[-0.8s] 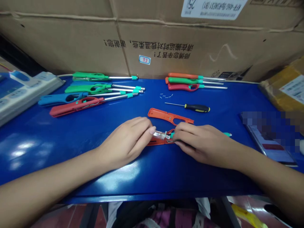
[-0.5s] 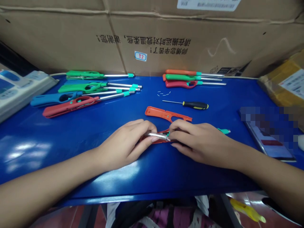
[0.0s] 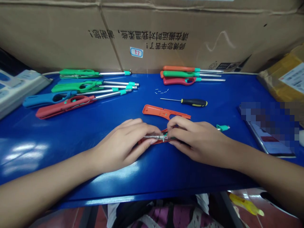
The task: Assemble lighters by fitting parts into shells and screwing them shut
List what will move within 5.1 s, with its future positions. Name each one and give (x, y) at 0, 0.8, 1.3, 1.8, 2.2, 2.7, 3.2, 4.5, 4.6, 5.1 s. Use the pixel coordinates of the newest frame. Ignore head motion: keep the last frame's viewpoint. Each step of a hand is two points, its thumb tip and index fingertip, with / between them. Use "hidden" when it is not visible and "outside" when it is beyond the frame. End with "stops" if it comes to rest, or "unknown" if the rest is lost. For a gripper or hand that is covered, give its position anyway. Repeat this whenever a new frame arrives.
left hand: (154, 141)/(161, 136) (152, 138)/(157, 133) (152, 136)/(155, 136) (154, 138)/(156, 136) (155, 140)/(158, 137) (155, 140)/(158, 137) (155, 141)/(158, 137) (157, 143)/(161, 137) stops
right hand: (173, 141)/(170, 140) (173, 135)/(169, 138) (172, 135)/(169, 138) (172, 136)/(170, 139) (171, 137)/(169, 140) (172, 136)/(170, 139) (171, 137)/(170, 139) stops

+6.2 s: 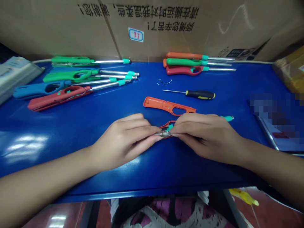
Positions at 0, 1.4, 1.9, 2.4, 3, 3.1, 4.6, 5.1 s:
clear lighter gas tank: (162, 134) (161, 133) (155, 129) (157, 129) (155, 130) (152, 132) stops
left hand: (159, 140)/(166, 134) (158, 138)/(164, 133) (156, 135)/(163, 126) (155, 134)/(163, 125) (157, 135)/(164, 128) (157, 137)/(161, 130) (157, 137)/(158, 133) (156, 136)/(157, 133)
right hand: (178, 134)/(172, 140) (179, 134)/(172, 135) (176, 131)/(171, 130) (174, 134)/(170, 136) (174, 134)/(171, 135) (176, 132)/(172, 132) (174, 137)/(167, 124) (175, 147)/(161, 130)

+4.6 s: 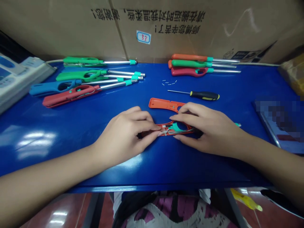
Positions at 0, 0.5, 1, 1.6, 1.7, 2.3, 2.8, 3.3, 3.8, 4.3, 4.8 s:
orange lighter shell cover: (173, 105) (173, 105) (173, 105) (173, 105) (173, 105) (173, 106) (168, 111) (169, 116) (169, 121) stops
left hand: (162, 134)/(163, 131) (161, 133)/(162, 131) (161, 135)/(161, 131) (159, 132)/(162, 129) (160, 132)/(163, 129) (158, 129)/(163, 123) (149, 118)/(167, 105) (158, 125)/(166, 110) (160, 131)/(164, 118) stops
right hand: (179, 135)/(171, 123) (179, 145)/(166, 129) (179, 143)/(166, 129) (193, 111)/(182, 100) (194, 109)/(184, 102) (191, 114)/(189, 114) (198, 108)/(194, 109) (183, 121)/(176, 103) (179, 129)/(176, 116) (178, 129)/(174, 117) (178, 130)/(175, 118)

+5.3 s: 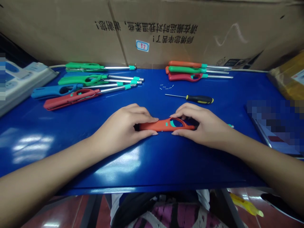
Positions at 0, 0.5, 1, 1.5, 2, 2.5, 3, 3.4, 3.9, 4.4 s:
orange lighter body with metal wand: (167, 129) (167, 129) (166, 128) (164, 124) (164, 116) (165, 121) (169, 126) (171, 124) (173, 123) (174, 128)
orange lighter shell cover: (165, 125) (165, 125) (162, 124) (159, 121) (160, 114) (161, 119) (163, 125) (166, 122) (168, 120) (169, 125)
left hand: (157, 133)/(159, 123) (157, 132)/(158, 126) (158, 133)/(160, 121) (154, 129)/(155, 121) (148, 121)/(152, 114) (156, 127)/(154, 122) (162, 134)/(160, 126) (161, 128)/(161, 125) (164, 131)/(169, 112) (165, 137)/(171, 124)
right hand: (174, 133)/(172, 121) (172, 133)/(172, 122) (178, 126)/(172, 116) (176, 120)/(178, 116) (180, 119)/(180, 118) (179, 122)/(185, 121) (176, 127)/(179, 122) (178, 125)/(181, 120) (178, 127)/(171, 112) (178, 131)/(169, 120)

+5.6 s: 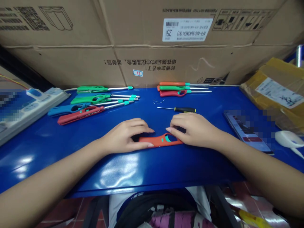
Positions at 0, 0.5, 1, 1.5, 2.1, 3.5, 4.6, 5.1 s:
orange lighter body with metal wand: (163, 143) (155, 129) (157, 128) (158, 127) (160, 130) (171, 135) stops
orange lighter shell cover: (160, 141) (153, 126) (153, 126) (155, 125) (157, 128) (167, 133) stops
black and yellow screwdriver: (179, 109) (179, 109) (179, 109) (179, 109) (176, 109) (170, 110) (171, 113) (171, 115)
tiny silver screw: hidden hidden hidden hidden hidden (144, 120) (146, 123) (148, 128)
left hand: (151, 144)/(156, 134) (145, 130)/(147, 124) (146, 132)/(148, 127) (146, 131)/(150, 121) (147, 134)/(152, 124) (149, 128)/(150, 116) (148, 125)/(151, 126) (149, 130)/(152, 131)
right hand: (168, 131)/(175, 133) (169, 134)/(174, 129) (171, 127)/(176, 128) (181, 123)/(171, 120) (182, 113)/(179, 111) (178, 105)/(177, 108) (179, 109)/(178, 111) (179, 110)/(180, 112)

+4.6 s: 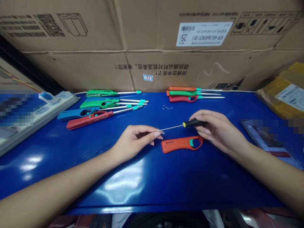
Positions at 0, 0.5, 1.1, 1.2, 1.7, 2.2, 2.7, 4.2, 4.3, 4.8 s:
black and yellow screwdriver: (189, 124) (190, 126) (190, 123) (191, 119) (190, 124) (183, 132) (185, 131) (174, 134) (171, 135) (167, 135)
tiny silver screw: (158, 132) (160, 137) (162, 139) (160, 140) (164, 151) (162, 151) (163, 151) hidden hidden hidden
left hand: (160, 134)/(163, 134) (162, 139)/(164, 140) (162, 145)/(164, 143) (163, 145)/(165, 138) (169, 156)/(173, 140) (168, 157)/(173, 144) stops
right hand: (194, 117)/(193, 119) (195, 119)/(196, 121) (191, 114)/(191, 113) (191, 103)/(190, 108) (192, 100)/(191, 111) (186, 114)/(186, 121) (187, 112)/(188, 119) (176, 128)/(171, 105) (177, 132)/(165, 102) (171, 131)/(159, 111)

